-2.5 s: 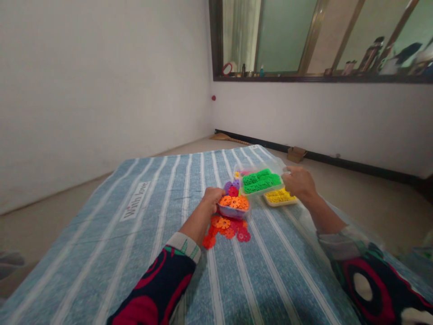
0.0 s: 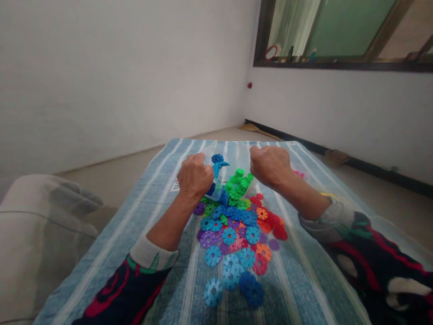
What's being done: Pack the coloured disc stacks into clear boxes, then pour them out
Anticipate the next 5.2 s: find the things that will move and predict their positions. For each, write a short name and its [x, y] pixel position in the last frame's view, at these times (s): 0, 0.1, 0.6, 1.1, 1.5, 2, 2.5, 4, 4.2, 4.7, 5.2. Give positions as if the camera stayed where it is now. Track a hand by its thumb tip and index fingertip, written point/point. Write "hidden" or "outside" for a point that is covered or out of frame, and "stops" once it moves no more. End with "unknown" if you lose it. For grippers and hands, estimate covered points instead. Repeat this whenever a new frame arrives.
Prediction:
clear plastic box for green discs: [241, 175] [240, 173] [241, 171] [277, 185] [299, 198] [304, 209] [320, 234] outside outside [431, 264] outside
clear plastic box for mixed-colour discs: [215, 177] [215, 178] [213, 180] [223, 184] [228, 170] [224, 171] [227, 164] [432, 222] [425, 230] [410, 216] [310, 157]
left hand: [204, 166]/[204, 157] [202, 169]/[202, 160] [201, 172]/[199, 163] [209, 171]/[208, 165] [213, 173]/[215, 162] [206, 171]/[206, 157] [214, 164]/[213, 154] [392, 205]/[391, 213] [381, 209]/[386, 217] [370, 200]/[378, 206] [293, 163]/[292, 161]
right hand: [258, 158]/[257, 159] [257, 159]/[256, 160] [262, 169]/[259, 170] [305, 177]/[305, 174] [334, 194]/[331, 184] [337, 206]/[333, 198] [365, 237]/[356, 226] outside outside outside [416, 250]/[407, 240]

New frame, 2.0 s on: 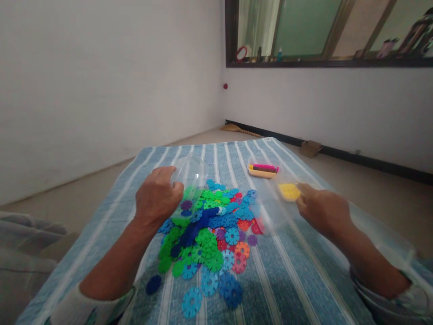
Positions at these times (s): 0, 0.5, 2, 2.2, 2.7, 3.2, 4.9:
clear plastic box for green discs: [276, 204] [294, 225] [388, 240] [390, 240] [382, 233] [379, 215] hidden
clear plastic box for mixed-colour discs: [189, 181] [191, 173] [376, 197] [372, 205] [360, 195] [276, 154] hidden
clear plastic box for yellow discs: [290, 190] [290, 190] [290, 190] [290, 190] [290, 190] [290, 190] [267, 172]
left hand: [174, 182]/[173, 168] [182, 174]/[181, 163] [346, 188]/[346, 195] [340, 193]/[344, 199] [330, 186]/[337, 190] [263, 161]/[264, 159] [275, 196]/[276, 194]
right hand: [302, 197]/[300, 189] [328, 220]/[322, 211] [429, 226]/[420, 220] [424, 223]/[421, 221] [410, 227]/[410, 227] [360, 225]/[356, 218] [272, 191]/[272, 194]

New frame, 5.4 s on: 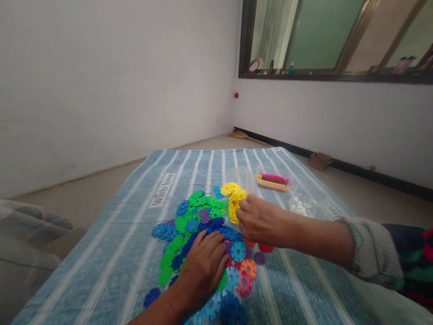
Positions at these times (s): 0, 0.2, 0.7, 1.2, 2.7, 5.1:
clear plastic box for yellow discs: [237, 192] [238, 193] [241, 191] [241, 189] [328, 192] [336, 197]
clear plastic box for pink, brown and yellow discs: [273, 181] [273, 181] [273, 181] [273, 181] [260, 176] [277, 175]
left hand: [224, 256]/[230, 249] [212, 231]/[216, 225] [211, 224]/[214, 213] [201, 215]/[205, 206] [244, 173]/[246, 176] [228, 261]/[233, 252]
right hand: [244, 229]/[251, 231] [243, 231]/[250, 233] [246, 235]/[253, 233] [242, 232]/[250, 230] [312, 214]/[307, 208] [280, 169]/[286, 164]

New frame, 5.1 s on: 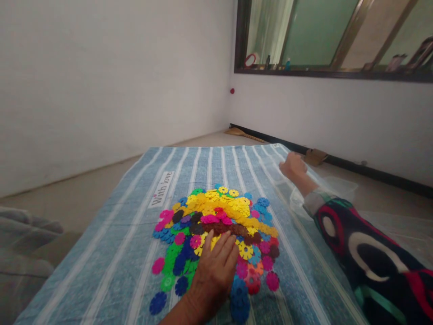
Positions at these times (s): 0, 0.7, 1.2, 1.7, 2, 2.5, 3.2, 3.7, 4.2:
pile of coloured flower discs: [216, 237] [216, 248] [215, 247] stops
left hand: [234, 259]/[239, 250] [217, 237]/[209, 213] [215, 200]/[213, 186] [210, 189]/[210, 183] [222, 200]/[219, 190] [208, 218]/[214, 206] [194, 236]/[179, 215] [201, 211]/[199, 193] [219, 187]/[214, 183]
right hand: [282, 165]/[287, 160] [217, 202]/[228, 199] [215, 215]/[212, 199] [259, 272]/[253, 235] [241, 256]/[236, 227] [218, 204]/[215, 189] [213, 196]/[213, 188] [202, 224]/[198, 213] [240, 226]/[246, 208]

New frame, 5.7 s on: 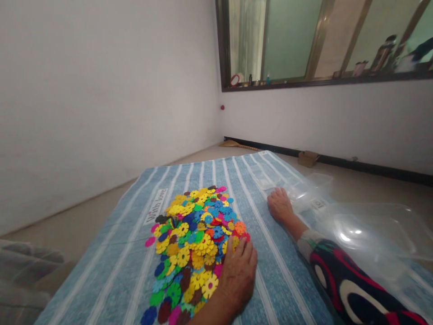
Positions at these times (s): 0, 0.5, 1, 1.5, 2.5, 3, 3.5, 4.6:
clear plastic box for pink, brown and yellow discs: [269, 181] [262, 175] [274, 174] [278, 179] stops
pile of coloured flower discs: [196, 248] [196, 248] [196, 248] [191, 239] [183, 239] [181, 245] [182, 248] [182, 252]
left hand: [252, 264]/[257, 252] [256, 256]/[261, 247] [242, 249]/[246, 238] [240, 245]/[241, 234] [225, 242]/[227, 235] [220, 242]/[223, 236] [216, 242]/[220, 235] [226, 270]/[233, 258]
right hand: [272, 202]/[271, 202] [256, 186]/[256, 188] [264, 182]/[265, 183] [215, 193]/[217, 188] [203, 191]/[201, 196] [201, 192]/[198, 194] [214, 195]/[209, 201] [219, 224]/[212, 224]

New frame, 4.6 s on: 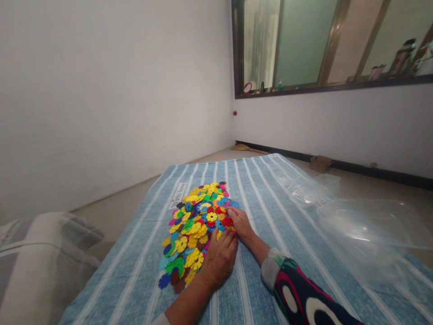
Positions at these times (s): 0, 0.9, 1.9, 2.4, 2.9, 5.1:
pile of coloured flower discs: [198, 231] [198, 233] [200, 241] stops
left hand: [234, 247]/[240, 239] [226, 240]/[231, 236] [263, 260]/[261, 267] [278, 271]/[268, 277] [276, 269]/[264, 273] unknown
right hand: [230, 210]/[224, 211] [228, 215]/[222, 214] [231, 214]/[226, 218] [230, 216]/[225, 222] [231, 216]/[226, 221] [203, 201]/[205, 201]

